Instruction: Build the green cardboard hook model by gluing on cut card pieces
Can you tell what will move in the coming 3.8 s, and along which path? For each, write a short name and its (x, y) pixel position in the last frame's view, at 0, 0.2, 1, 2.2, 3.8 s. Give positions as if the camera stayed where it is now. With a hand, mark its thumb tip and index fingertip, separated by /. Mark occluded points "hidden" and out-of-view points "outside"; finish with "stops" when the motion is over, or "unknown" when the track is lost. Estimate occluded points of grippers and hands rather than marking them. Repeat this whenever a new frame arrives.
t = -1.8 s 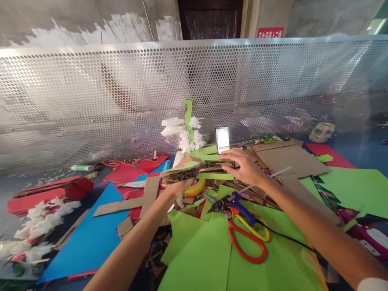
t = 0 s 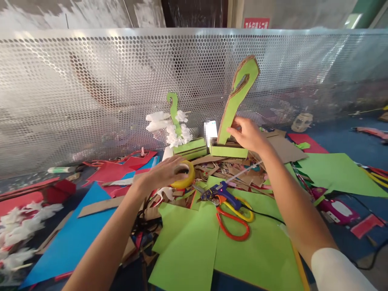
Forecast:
green cardboard hook model: (230, 125) (227, 126) (240, 114) (254, 109) (200, 159)
yellow tape roll: (181, 174) (180, 175) (174, 181) stops
narrow brown cardboard strip: (207, 159) (207, 159) (216, 156) (217, 148) (181, 158)
right hand: (225, 129)/(223, 128) (225, 129)/(222, 129) (238, 117)/(237, 115) (255, 103)/(249, 99) (199, 158)/(196, 157)

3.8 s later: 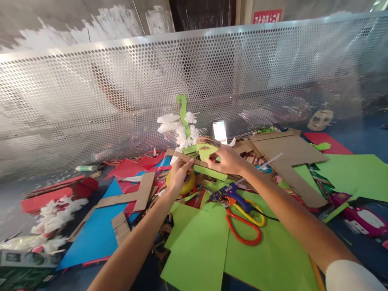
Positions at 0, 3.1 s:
green cardboard hook model: (209, 160) (214, 169)
narrow brown cardboard strip: (191, 159) (212, 166)
left hand: (195, 159)/(190, 161) (207, 164)/(202, 161)
right hand: (208, 159)/(206, 159) (225, 167)/(213, 156)

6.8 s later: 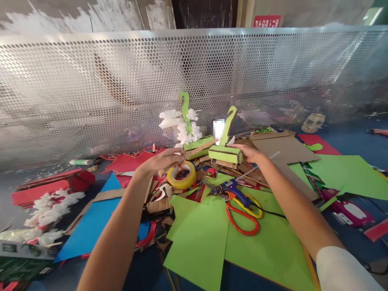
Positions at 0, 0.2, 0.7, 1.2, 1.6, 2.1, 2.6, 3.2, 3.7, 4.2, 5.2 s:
green cardboard hook model: (226, 147) (232, 150) stops
narrow brown cardboard strip: (199, 149) (201, 152) (204, 149) (202, 149) (201, 149) (204, 153) (205, 156) (183, 138) (198, 137) (213, 140) (216, 147)
blue hot glue gun: (230, 188) (230, 188) (230, 188) (237, 189) (237, 190) (252, 193) (243, 193) stops
red and yellow handled scissors: (229, 200) (229, 200) (229, 200) (229, 200) (229, 200) (229, 200) (229, 202) (220, 190) (230, 180) (231, 181) (231, 186)
left hand: (187, 161)/(184, 162) (192, 161)/(189, 161) (195, 159)/(192, 159) (191, 161)/(189, 162) (190, 161)/(186, 162) (193, 164)/(188, 163) (195, 166)/(191, 165) (180, 152)/(176, 154) (192, 154)/(187, 155) (203, 159)/(199, 161) (203, 180)/(210, 167)
right hand: (227, 148)/(223, 151) (235, 150)/(233, 151) (249, 172)/(249, 175) (242, 198)/(239, 195) (245, 200)/(249, 197) (248, 189)/(244, 182) (237, 207)/(231, 196) (221, 205)/(217, 194) (228, 197)/(222, 175) (227, 201)/(221, 175) (227, 196)/(223, 189)

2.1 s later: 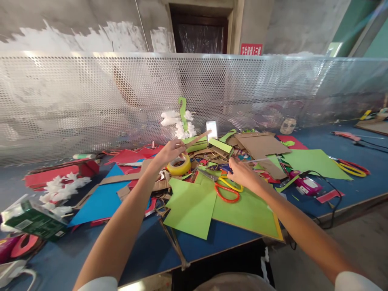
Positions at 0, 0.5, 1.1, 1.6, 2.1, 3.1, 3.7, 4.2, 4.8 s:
narrow brown cardboard strip: (196, 140) (197, 143) (181, 127) (192, 125) (203, 127) (205, 132) (206, 129) (196, 123) (201, 175)
blue hot glue gun: (233, 168) (224, 164) stops
red and yellow handled scissors: (218, 181) (217, 181) (209, 167) (216, 158) (217, 160) (217, 165) (220, 163) (215, 183) (209, 186)
left hand: (188, 149)/(184, 149) (189, 152)/(186, 153) (178, 139)/(175, 142) (188, 139)/(183, 141) (196, 142)/(192, 145) (196, 157)/(201, 149) (197, 159)/(203, 143) (186, 151)/(192, 136) (184, 130)/(201, 134)
right hand: (232, 170)/(229, 166) (223, 184)/(219, 177) (209, 176)/(207, 171) (213, 167)/(211, 157) (213, 170)/(210, 158) (213, 169)/(211, 168) (217, 168)/(213, 164) (217, 189)/(217, 183) (203, 147)/(196, 140)

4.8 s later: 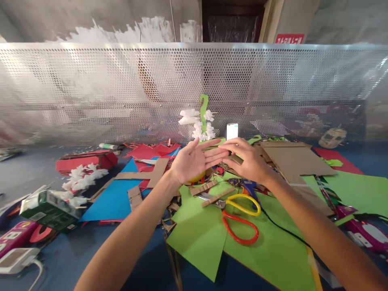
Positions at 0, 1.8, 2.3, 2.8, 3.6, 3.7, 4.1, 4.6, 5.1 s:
narrow brown cardboard strip: (218, 196) (214, 190) (215, 183) (220, 183) (222, 177) (222, 177) (225, 175) (234, 157) (241, 156)
left hand: (204, 138)/(224, 142) (211, 193)/(209, 192) (212, 187)/(211, 187) (215, 160)/(218, 168) (207, 148)/(220, 158) (207, 147)/(221, 157) (211, 150)/(220, 157) (222, 157)/(214, 167) (224, 151)/(214, 158)
right hand: (225, 160)/(217, 150) (225, 172)/(225, 173) (223, 185)/(223, 185) (229, 181)/(229, 185) (233, 176)/(233, 180) (234, 176)/(232, 179) (236, 174)/(233, 175) (240, 160)/(236, 160) (250, 152)/(247, 149)

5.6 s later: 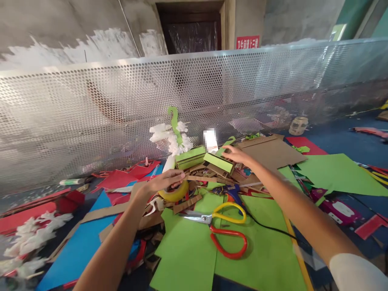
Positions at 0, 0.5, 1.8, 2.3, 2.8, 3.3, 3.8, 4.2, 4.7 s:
green cardboard hook model: (220, 160) hidden (207, 173) (207, 166) stops
narrow brown cardboard strip: (203, 179) (200, 179) (208, 175) (209, 173) stops
left hand: (187, 175)/(178, 183) (185, 178)/(177, 185) (195, 173)/(188, 181) (199, 172)/(191, 179) (197, 173)/(191, 179) (197, 174)/(191, 176) (187, 157)/(193, 171) (183, 155)/(194, 169) (184, 157)/(195, 168)

